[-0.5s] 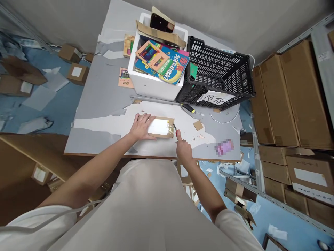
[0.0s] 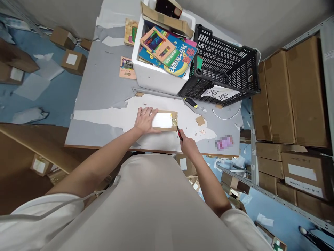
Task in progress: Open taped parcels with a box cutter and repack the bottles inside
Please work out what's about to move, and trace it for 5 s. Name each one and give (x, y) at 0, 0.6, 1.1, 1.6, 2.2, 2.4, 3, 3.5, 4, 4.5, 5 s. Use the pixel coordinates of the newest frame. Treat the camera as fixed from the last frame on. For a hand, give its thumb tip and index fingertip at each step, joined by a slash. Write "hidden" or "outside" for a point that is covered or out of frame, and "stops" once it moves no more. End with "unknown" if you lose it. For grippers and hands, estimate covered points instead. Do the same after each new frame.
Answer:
small brown cardboard parcel: (163, 121) (159, 122) (155, 121) (158, 118) (158, 123) (159, 122) (160, 122) (159, 122) (158, 121) stops
red and black box cutter: (180, 134) (184, 134) (179, 147) stops
green and white product box: hidden hidden hidden (154, 127) (154, 127) (154, 127) (154, 127) (155, 126) (150, 125) (147, 126) (138, 126)
left hand: (160, 132)/(157, 109) (158, 138)/(157, 126) (156, 141)/(157, 127) (145, 136)/(149, 110) (139, 130)/(148, 112) (154, 130)/(152, 131) (156, 132)/(152, 132) (150, 138)/(147, 114) (149, 136)/(144, 109) stops
right hand: (181, 141)/(181, 129) (183, 140)/(185, 133) (167, 116)/(161, 110) (162, 123)/(159, 116) (165, 140)/(165, 137) (165, 129)/(164, 126) (179, 125)/(178, 125) (176, 124)/(173, 121) (173, 127)/(168, 116) (170, 127)/(169, 113) (155, 124)/(154, 111)

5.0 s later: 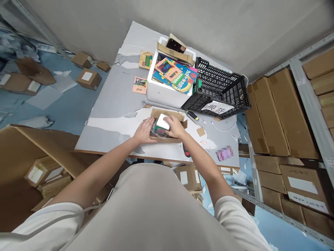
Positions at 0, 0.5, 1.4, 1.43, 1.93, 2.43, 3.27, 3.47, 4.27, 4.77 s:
small brown cardboard parcel: (166, 127) (164, 113) (164, 116) stops
green and white product box: (162, 125) (184, 146) (166, 146) (166, 146) (167, 149) (169, 148) (164, 150) (160, 153) hidden hidden
cream bottle: hidden hidden hidden hidden hidden hidden (164, 142) (171, 138) (180, 123) (183, 125)
left hand: (157, 141)/(154, 119) (152, 123)/(151, 102) (163, 148)/(162, 133) (163, 148)/(162, 133) (162, 151)/(162, 135) (167, 147)/(166, 132) (164, 149)/(164, 136) (165, 150)/(165, 133) (158, 135)/(170, 133) (161, 140)/(172, 137)
right hand: (164, 130)/(163, 120) (184, 150)/(183, 137) (165, 146)/(164, 137) (166, 146)/(164, 136) (173, 134)/(172, 127) (171, 141)/(166, 137) (168, 147)/(164, 137) (180, 135)/(178, 121) (201, 109)/(199, 100) (204, 117)/(200, 100)

